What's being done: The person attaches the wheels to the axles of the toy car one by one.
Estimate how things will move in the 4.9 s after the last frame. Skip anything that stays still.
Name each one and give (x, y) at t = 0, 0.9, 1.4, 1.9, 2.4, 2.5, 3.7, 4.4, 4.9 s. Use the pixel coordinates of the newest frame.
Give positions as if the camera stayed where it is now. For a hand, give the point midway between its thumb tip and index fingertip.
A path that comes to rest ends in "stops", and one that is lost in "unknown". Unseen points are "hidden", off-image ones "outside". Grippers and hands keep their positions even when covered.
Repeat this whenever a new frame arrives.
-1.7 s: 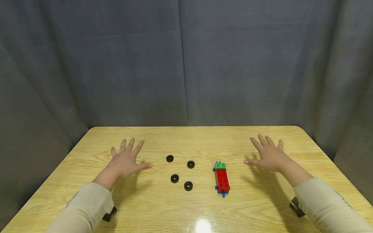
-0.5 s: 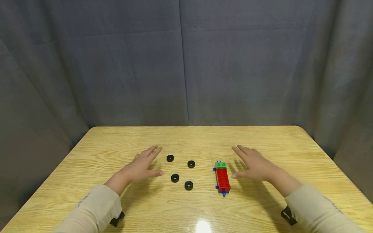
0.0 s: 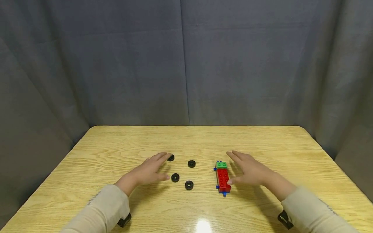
red and green toy car body: (223, 178) (223, 178) (223, 178) (223, 178) (223, 178) (223, 178) (224, 171) (223, 166) (221, 166)
black toy wheel: (175, 177) (175, 177) (175, 177) (175, 178) (176, 177) (175, 177) (177, 172) (182, 168) (188, 169)
left hand: (172, 162) (178, 171) (178, 173) (178, 175) (179, 175) (179, 175) (180, 169) (184, 165) (190, 166)
right hand: (225, 163) (222, 172) (221, 173) (220, 173) (220, 173) (220, 173) (222, 165) (221, 161) (219, 162)

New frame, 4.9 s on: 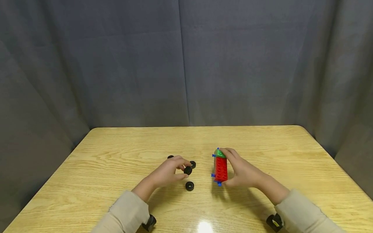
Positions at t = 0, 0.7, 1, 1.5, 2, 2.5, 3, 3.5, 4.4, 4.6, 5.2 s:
black toy wheel: (188, 170) (196, 169) (199, 169) (203, 170) (204, 172) stops
left hand: (190, 167) (198, 167) (201, 167) (204, 167) (206, 169) stops

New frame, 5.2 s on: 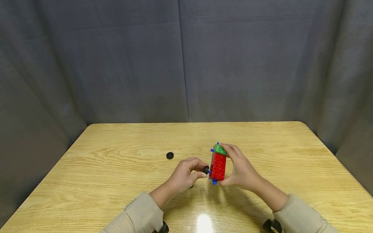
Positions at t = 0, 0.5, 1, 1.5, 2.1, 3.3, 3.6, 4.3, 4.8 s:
black toy wheel: (206, 170) (207, 170) (207, 172) (209, 172) (207, 170) (213, 173) stops
left hand: (208, 168) (208, 169) (209, 171) (209, 170) (208, 167) (195, 173) (193, 175) (192, 179) (191, 181)

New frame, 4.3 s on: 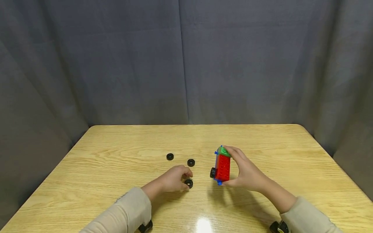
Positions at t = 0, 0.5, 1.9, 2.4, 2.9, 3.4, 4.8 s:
red and green toy car body: (223, 165) (222, 166) (223, 168) (222, 168) (222, 169) hidden (218, 173)
black toy wheel: (213, 173) (213, 174) (213, 175) (212, 176) (212, 177) hidden (208, 182)
black toy wheel: (189, 183) (189, 183) (194, 177) (195, 173) (197, 167) (200, 164) (207, 159)
left hand: (192, 179) (191, 181) (196, 174) (197, 171) (200, 165) (202, 162) (207, 158)

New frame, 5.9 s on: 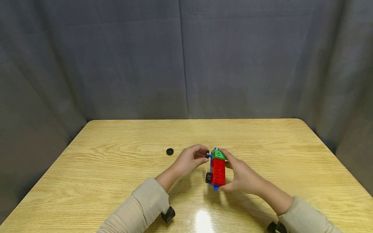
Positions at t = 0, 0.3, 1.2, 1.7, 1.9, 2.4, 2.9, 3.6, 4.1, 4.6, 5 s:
black toy wheel: (207, 155) (206, 155) (208, 158) (206, 157) (206, 157) (205, 157) (204, 157) (203, 158) stops

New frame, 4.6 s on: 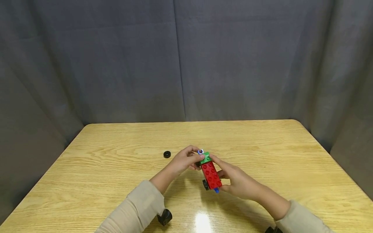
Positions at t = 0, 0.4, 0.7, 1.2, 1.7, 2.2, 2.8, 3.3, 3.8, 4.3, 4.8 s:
red and green toy car body: (210, 171) (208, 169) (208, 169) (208, 168) (209, 166) (211, 166) (209, 161) (207, 153) (210, 154) (212, 156) (216, 157)
black toy wheel: (206, 184) (203, 182) (204, 182) (209, 183) (215, 178) (220, 176) (219, 170) (217, 160) (220, 160) (221, 157) (228, 153)
black toy wheel: (198, 163) (197, 161) (197, 161) (196, 163) (195, 166) (197, 170) (196, 168) (196, 162) (200, 164) (206, 169) (213, 171)
left hand: (203, 151) (201, 150) (201, 150) (200, 151) (197, 154) (198, 158) (196, 156) (195, 151) (198, 154) (201, 159) (207, 162)
right hand: (212, 167) (211, 166) (210, 165) (213, 164) (217, 160) (219, 158) (221, 153) (219, 152) (220, 149) (222, 144) (222, 144)

